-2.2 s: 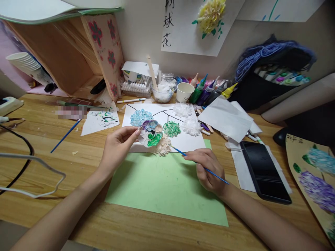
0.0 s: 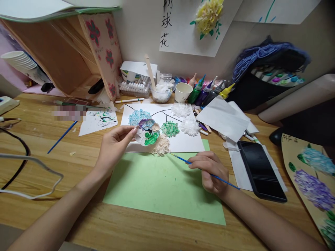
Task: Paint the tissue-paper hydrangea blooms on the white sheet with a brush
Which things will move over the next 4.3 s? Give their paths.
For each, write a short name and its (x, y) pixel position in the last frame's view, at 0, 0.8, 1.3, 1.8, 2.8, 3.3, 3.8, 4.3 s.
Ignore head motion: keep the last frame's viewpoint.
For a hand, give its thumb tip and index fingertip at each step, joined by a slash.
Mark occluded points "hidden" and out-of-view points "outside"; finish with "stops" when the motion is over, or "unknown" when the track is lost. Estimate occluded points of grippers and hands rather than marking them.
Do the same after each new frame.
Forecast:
small paint palette: (148, 132) (145, 133) (152, 139) (151, 137) (133, 127) (136, 135) stops
blue paintbrush: (205, 172) (201, 166) (195, 157) (198, 158) (209, 144) (193, 149) (198, 170) (194, 178)
left hand: (139, 129)/(137, 129) (137, 129)/(137, 129) (143, 136)/(144, 134) (142, 136)/(143, 133) (123, 125)/(127, 126) (125, 133)/(128, 131) stops
right hand: (202, 169)/(188, 169) (201, 168)/(188, 162) (194, 159)/(182, 152) (196, 159)/(184, 152) (206, 140)/(200, 143) (195, 145)/(191, 148) (194, 167)/(186, 171) (188, 172)/(179, 174)

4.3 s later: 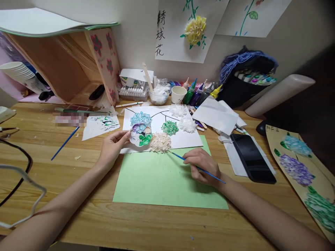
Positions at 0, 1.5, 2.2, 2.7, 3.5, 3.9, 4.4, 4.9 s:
small paint palette: (141, 135) (142, 136) (142, 136) (142, 137) (142, 136) (146, 140) stops
blue paintbrush: (198, 167) (194, 167) (198, 169) (193, 171) (195, 171) (185, 159) (183, 160) (190, 159)
left hand: (132, 133)/(132, 133) (132, 134)/(132, 133) (132, 134)/(133, 133) (132, 134)/(133, 134) (133, 134)/(133, 134) (138, 137)/(138, 136) (139, 138)/(139, 137) (137, 137)/(137, 136)
right hand: (192, 164)/(184, 165) (188, 162)/(180, 163) (193, 163)/(185, 165) (189, 166)/(180, 169) (192, 166)/(182, 168) (183, 160)/(173, 152) (181, 161)/(171, 152) (189, 161)/(179, 156)

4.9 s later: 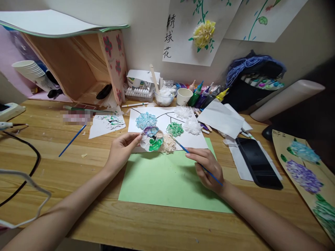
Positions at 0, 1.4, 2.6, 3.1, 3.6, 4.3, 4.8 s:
small paint palette: (152, 139) (153, 142) (149, 138) (147, 137) (146, 136) (140, 130) (140, 130)
blue paintbrush: (197, 161) (199, 160) (212, 156) (206, 159) (210, 158) (209, 162) (210, 161)
left hand: (144, 137)/(143, 136) (145, 138)/(144, 138) (139, 135)/(138, 134) (139, 133)/(136, 133) (136, 133)/(135, 132) (130, 128)/(128, 128) (130, 129)/(129, 128)
right hand: (195, 163)/(186, 157) (195, 160)/(188, 158) (208, 154)/(203, 156) (202, 157)/(197, 159) (204, 156)/(199, 157) (203, 159)/(197, 161) (203, 158)/(197, 160)

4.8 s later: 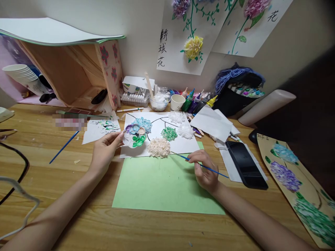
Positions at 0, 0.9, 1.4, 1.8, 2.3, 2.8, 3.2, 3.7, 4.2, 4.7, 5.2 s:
small paint palette: (135, 135) (135, 136) (136, 137) (136, 137) (105, 131) (57, 149) (63, 146) (57, 142) stops
blue paintbrush: (200, 165) (201, 165) (199, 164) (199, 165) (207, 156) (46, 172) (63, 147) (74, 150) stops
white sheet with tissue-paper hydrangeas: (160, 133) (160, 133) (160, 133) (160, 133) (160, 133) (160, 133) (160, 133) (160, 133) (163, 134) (162, 136) (157, 125)
left hand: (125, 134)/(123, 133) (126, 134)/(124, 133) (127, 134)/(125, 134) (126, 135)/(126, 134) (93, 128)/(95, 130) (43, 150)/(44, 153) (48, 146)/(52, 147) (77, 149)/(86, 146) (131, 135)/(126, 138) (130, 140)/(129, 143) (100, 129)/(101, 135)
right hand: (194, 161)/(189, 164) (196, 162)/(190, 165) (194, 162)/(188, 164) (196, 162)/(189, 165) (205, 156)/(198, 154) (98, 159)/(87, 163) (96, 153)/(89, 153) (163, 134)/(157, 132) (200, 144)/(198, 144) (198, 150)/(202, 149) (209, 162)/(207, 161)

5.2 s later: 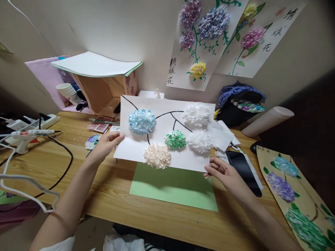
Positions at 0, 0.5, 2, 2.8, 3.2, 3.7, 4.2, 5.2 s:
white sheet with tissue-paper hydrangeas: (166, 135) (171, 124) (181, 103) (174, 159) (177, 158) (185, 131) (187, 146) (171, 146)
left hand: (127, 136)/(126, 140) (130, 126)/(132, 128) (142, 105)/(143, 106) (144, 126)/(145, 129) (146, 119)/(149, 124) (145, 136)/(151, 149) (149, 139)/(147, 144) (124, 137)/(126, 139)
right hand: (204, 166)/(204, 165) (206, 155)/(202, 155) (227, 121)/(216, 121) (203, 130)/(195, 135) (195, 138)/(204, 141) (211, 136)/(211, 142) (195, 160)/(197, 164) (170, 171)/(167, 178)

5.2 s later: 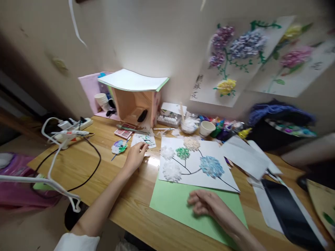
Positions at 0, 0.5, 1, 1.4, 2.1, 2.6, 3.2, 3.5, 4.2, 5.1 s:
small paint palette: (119, 147) (119, 149) (119, 148) (118, 147) (191, 142) (160, 144) (147, 156) stops
purple paint bottle: hidden hidden hidden (225, 132) (225, 132) (225, 130) (225, 125) (182, 137) (149, 142) (147, 139)
left hand: (148, 145)/(150, 148) (126, 154)/(114, 143) (122, 154)/(115, 144) (121, 151)/(112, 142) (187, 149)/(182, 129) (159, 149)/(151, 137) (149, 162)/(142, 150) (147, 165)/(141, 150) (147, 151)/(149, 146) (148, 143)/(149, 135)
right hand: (194, 190)/(190, 197) (146, 183)/(147, 192) (151, 182)/(152, 192) (151, 188)/(150, 198) (233, 134)/(234, 133) unknown

